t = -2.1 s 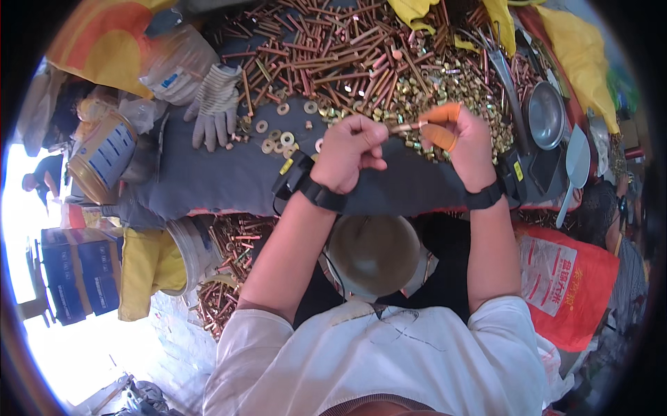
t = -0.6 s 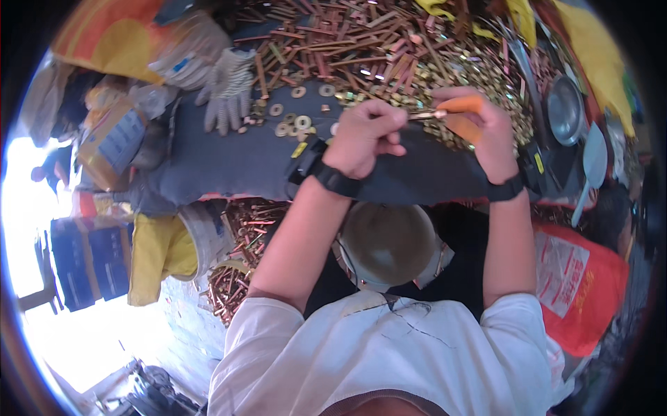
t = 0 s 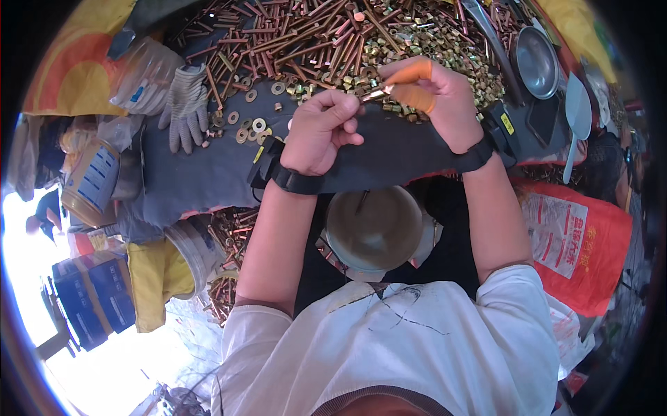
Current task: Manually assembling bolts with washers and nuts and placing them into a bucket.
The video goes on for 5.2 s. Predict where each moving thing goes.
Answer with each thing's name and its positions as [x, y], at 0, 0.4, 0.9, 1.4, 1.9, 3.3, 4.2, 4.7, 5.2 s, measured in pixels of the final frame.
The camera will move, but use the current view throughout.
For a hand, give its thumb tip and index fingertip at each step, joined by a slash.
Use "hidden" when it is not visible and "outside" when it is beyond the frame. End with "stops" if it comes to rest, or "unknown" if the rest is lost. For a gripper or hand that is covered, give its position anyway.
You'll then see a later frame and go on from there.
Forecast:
copper-coloured bolt assembly with nut: [373, 95] [417, 95] [361, 203] stops
grey-white knit work glove: [187, 107] [187, 107] [182, 103] [148, 149] [152, 146] [141, 158] stops
copper-coloured bolt sleeve: hidden hidden hidden hidden hidden [253, 75] [366, 86] [344, 61] [369, 65]
brass flat washer: hidden hidden hidden hidden hidden hidden [387, 72] [331, 78] [351, 79]
left hand: [350, 97]/[354, 103] [370, 102]/[370, 106] [204, 115]/[179, 116] [133, 156]/[124, 150] [150, 146]/[142, 136] [242, 93]/[244, 77] [347, 87]/[360, 90] [324, 77]/[331, 82] [342, 79]/[349, 85]
right hand: [398, 96]/[392, 69] [402, 100]/[398, 84] [394, 94]/[391, 86] [389, 99]/[389, 90] [378, 101]/[378, 92] [380, 107]/[371, 100] [398, 66]/[387, 59] outside [432, 35]/[424, 23]

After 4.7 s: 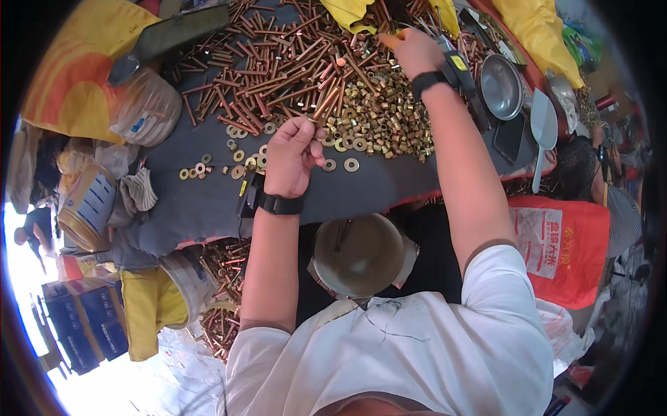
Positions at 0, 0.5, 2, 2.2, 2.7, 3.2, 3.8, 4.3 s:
copper-coloured bolt sleeve: [325, 105] [347, 108] [329, 132] [340, 124] [322, 141] [318, 145] [303, 113] [329, 121]
long threaded bolt: hidden [407, 68] [351, 118] [352, 115] [327, 138] [322, 140] [302, 115] [329, 121]
brass flat washer: [314, 121] [332, 121] hidden hidden hidden hidden hidden hidden
left hand: [308, 120]/[314, 124] [324, 122]/[330, 127] [329, 127]/[335, 126] [331, 134]/[340, 133] [280, 121]/[291, 119] [286, 125]/[293, 118] [288, 124]/[295, 126] [313, 130]/[315, 132]
right hand: [386, 40]/[398, 37] [401, 78]/[394, 67] [345, 128]/[343, 111] [348, 127]/[345, 111] [320, 158]/[328, 145] [318, 158]/[319, 148] [349, 122]/[352, 114] [357, 111]/[350, 98]

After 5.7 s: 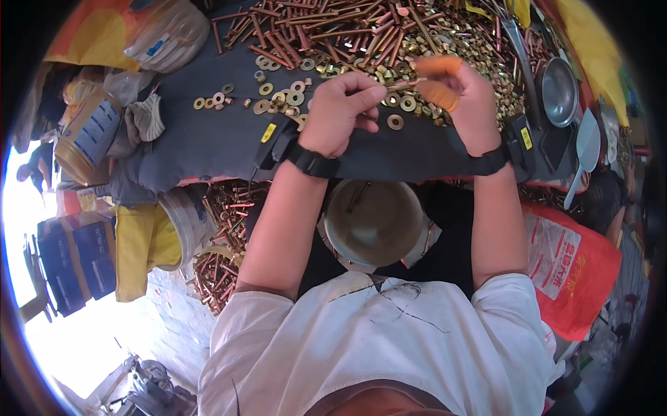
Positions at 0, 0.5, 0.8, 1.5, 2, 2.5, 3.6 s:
copper-coloured bolt sleeve: [399, 86] [394, 88] [398, 89] [440, 182] [434, 223] [420, 220] [366, 202]
long threaded bolt: [399, 86] [394, 88] [398, 89] [440, 182] [434, 223] [420, 220] [366, 202]
small brass nut: [420, 82] [420, 84] [422, 86] [494, 216] [473, 253] [443, 229] hidden
left hand: [382, 88]/[380, 91] [378, 87]/[379, 91] [382, 86]/[382, 92] [441, 192]/[439, 186] [430, 231]/[429, 228] [425, 244]/[429, 243] [330, 185]/[334, 181]
right hand: [418, 75]/[419, 72] [423, 87]/[424, 73] [417, 94]/[417, 73] [495, 221]/[514, 210] [483, 249]/[484, 225] [521, 267]/[472, 246] [511, 305]/[506, 300]

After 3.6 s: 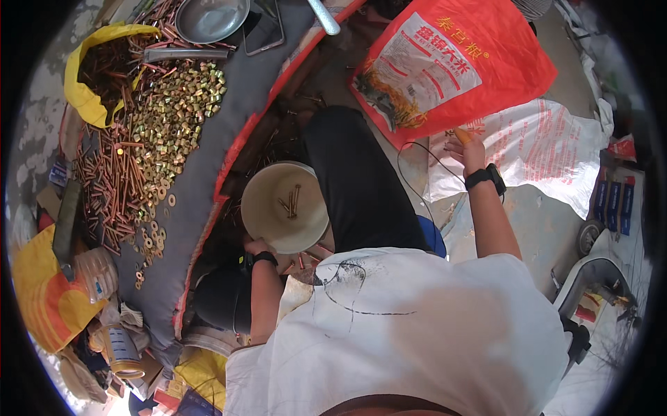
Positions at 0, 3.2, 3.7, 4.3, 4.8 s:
red printed rice sack: [448, 71] [94, 223] [111, 242] [127, 214] [118, 180]
left hand: [252, 231]/[254, 225] [126, 278]/[126, 276] [151, 305]/[148, 303] [148, 299]/[147, 297] [128, 292]/[123, 282]
right hand: [457, 128]/[453, 128] [111, 98]/[119, 102] [101, 104]/[103, 102] [162, 68]/[164, 68] [85, 57]/[98, 36]

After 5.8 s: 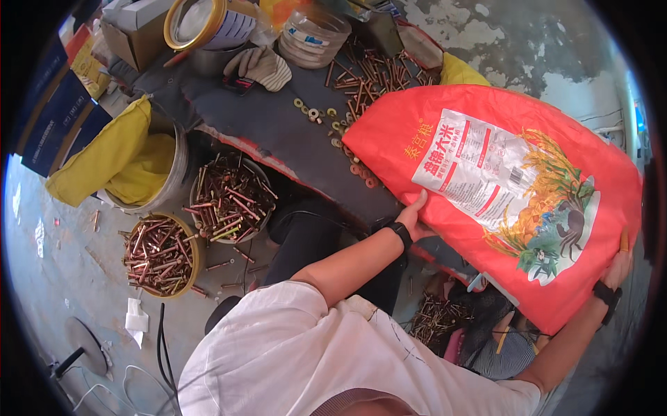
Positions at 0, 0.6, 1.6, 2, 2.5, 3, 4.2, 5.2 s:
red printed rice sack: [498, 189] [495, 165] [480, 236] [477, 231] [446, 266] [425, 251] [433, 266] [400, 376]
heap of brass washers: hidden [328, 121] [355, 130] [358, 137] [358, 137] [358, 137] [358, 137] [378, 150]
left hand: [424, 188]/[438, 198] [409, 160]/[419, 166] [421, 202]/[420, 189] [417, 200]/[417, 189] [414, 196]/[419, 190] [403, 200]/[410, 195] [430, 224]/[435, 212] [362, 189]/[372, 165]
right hand: [629, 230]/[629, 224] [632, 232]/[627, 227] [530, 347]/[530, 347] [584, 185]/[599, 167] [431, 194]/[450, 159] [469, 193]/[473, 192] [490, 234]/[491, 229] [443, 406]/[440, 405]

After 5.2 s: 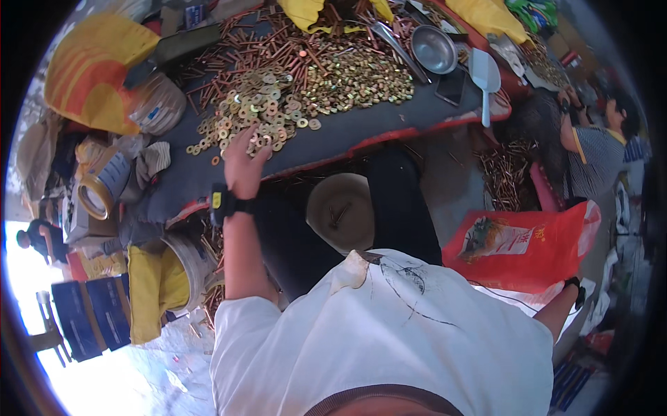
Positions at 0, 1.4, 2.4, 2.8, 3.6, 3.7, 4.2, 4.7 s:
red printed rice sack: [521, 248] [518, 192] stops
copper-coloured bolt sleeve: hidden hidden hidden [313, 105] [310, 93] [306, 97] [304, 95] [297, 89]
brass flat washer: hidden hidden hidden hidden [324, 76] [317, 78] [312, 79] [289, 99]
left hand: [268, 151]/[255, 129] [232, 137]/[226, 114] [268, 51]/[262, 46] [314, 106]/[312, 99] [296, 103]/[299, 98] [294, 105]/[299, 103] [296, 105]/[302, 103] [286, 100]/[293, 99]
right hand: [575, 256]/[572, 257] [311, 124]/[310, 119] [315, 108]/[304, 101] [331, 75]/[323, 70] [329, 71]/[322, 67] [324, 76]/[317, 71] [320, 78]/[313, 75] [367, 52]/[371, 48]

